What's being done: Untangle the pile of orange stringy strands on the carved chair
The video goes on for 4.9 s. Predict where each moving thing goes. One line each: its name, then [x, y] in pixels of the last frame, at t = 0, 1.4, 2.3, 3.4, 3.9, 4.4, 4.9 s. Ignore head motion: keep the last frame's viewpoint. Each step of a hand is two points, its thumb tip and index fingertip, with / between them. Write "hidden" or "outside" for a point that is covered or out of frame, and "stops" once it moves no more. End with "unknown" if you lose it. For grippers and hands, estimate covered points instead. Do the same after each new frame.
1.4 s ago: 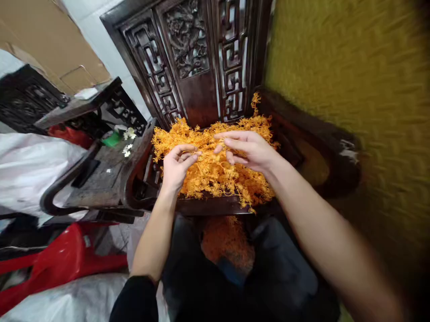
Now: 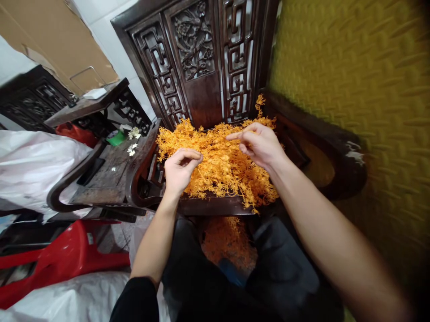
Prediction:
orange branched plastic sprig: [207, 165] [172, 157] [197, 149] [173, 147] [204, 150] [168, 141] [201, 152]
left hand: [202, 158]/[201, 160] [182, 148]/[177, 146] [196, 147]/[187, 137] [183, 145]/[172, 157] [202, 147]/[197, 143] [183, 149]/[174, 150] [199, 149]/[190, 147]
right hand: [237, 134]/[247, 133] [258, 116]/[264, 126] [212, 146]/[217, 150] [239, 122]/[247, 134] [211, 149]/[208, 147] [229, 136]/[233, 141] [208, 150]/[209, 153]

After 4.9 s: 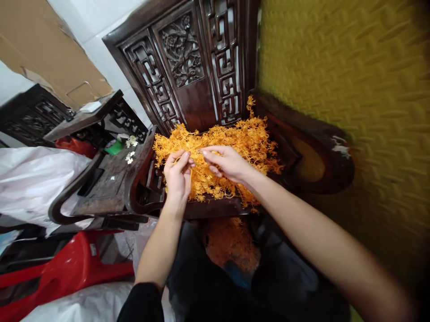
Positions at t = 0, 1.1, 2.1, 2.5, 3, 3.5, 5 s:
orange branched plastic sprig: [193, 157] [207, 156] [179, 156] [184, 122] [209, 164] [208, 185] [197, 149]
left hand: [191, 154]/[183, 153] [206, 159]/[201, 158] [169, 146]/[165, 145] [182, 160]/[171, 130] [212, 165]/[211, 157] [201, 165]/[204, 173] [198, 151]/[194, 150]
right hand: [200, 155]/[202, 157] [216, 144]/[217, 146] [205, 166]/[199, 157] [231, 125]/[230, 134] [207, 148]/[212, 153] [237, 119]/[244, 129] [192, 161]/[201, 169]

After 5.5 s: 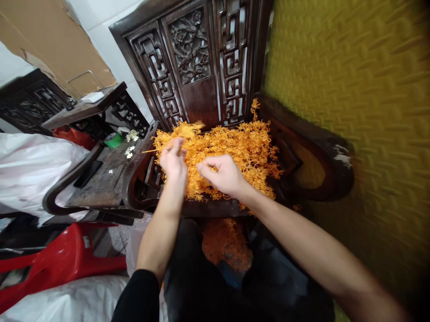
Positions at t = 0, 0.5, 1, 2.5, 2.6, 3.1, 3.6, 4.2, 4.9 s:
orange branched plastic sprig: [176, 139] [174, 144] [196, 158] [178, 150] [179, 151] [177, 149] [187, 154] [153, 161] [149, 66]
left hand: [180, 142]/[177, 143] [183, 145]/[179, 149] [204, 157]/[192, 154] [198, 150]/[187, 154] [197, 148]/[187, 152] [202, 148]/[191, 150] [201, 149]/[191, 153] [179, 142]/[171, 148] [173, 68]/[188, 78]
right hand: [197, 165]/[208, 180] [219, 144]/[217, 148] [202, 160]/[211, 171] [210, 151]/[216, 161] [211, 150]/[217, 160] [223, 151]/[216, 141] [200, 151]/[205, 162] [203, 161]/[206, 170] [221, 134]/[212, 153]

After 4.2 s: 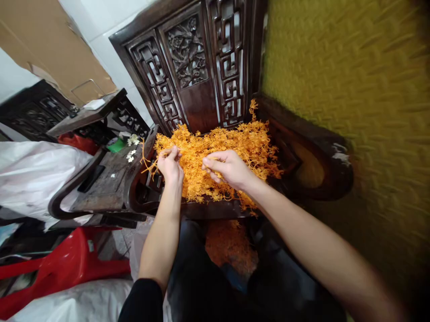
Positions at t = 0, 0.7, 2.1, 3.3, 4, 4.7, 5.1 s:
orange branched plastic sprig: [153, 161] [142, 70] hidden hidden hidden hidden hidden
orange branched plastic sprig: hidden hidden [203, 138] [176, 150] [136, 140] [200, 148] [202, 159]
left hand: [178, 142]/[170, 148] [166, 70]/[181, 80] [195, 154]/[193, 151] [184, 152]/[177, 151] [154, 148]/[147, 147] [197, 151]/[191, 152] [205, 165]/[198, 156]
right hand: [201, 161]/[205, 170] [219, 133]/[211, 152] [230, 143]/[220, 124] [206, 155]/[215, 160] [236, 139]/[243, 143] [204, 153]/[207, 155] [205, 152]/[208, 157]

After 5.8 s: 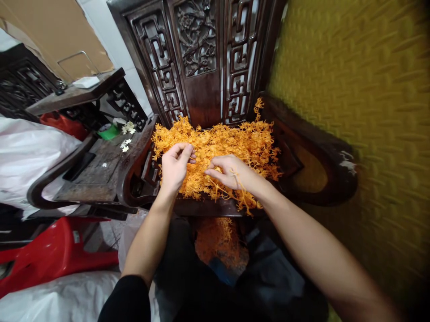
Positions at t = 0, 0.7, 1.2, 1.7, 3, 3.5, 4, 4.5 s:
orange branched plastic sprig: [225, 183] [189, 151] [214, 173] [216, 181] hidden [206, 178] [189, 162] hidden
left hand: [194, 146]/[195, 150] [185, 144]/[182, 142] [205, 153]/[200, 150] [206, 155]/[208, 154] unknown
right hand: [204, 170]/[214, 175] [209, 171]/[211, 175] [212, 151]/[216, 160] [202, 163]/[205, 168] [213, 156]/[208, 153] [198, 164]/[203, 172] [203, 168]/[202, 174] [212, 151]/[209, 151]

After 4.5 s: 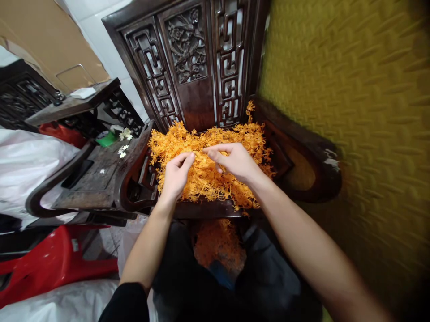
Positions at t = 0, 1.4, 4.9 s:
right hand: [203, 155]/[202, 154] [250, 124]/[249, 129] [186, 186]/[175, 178]

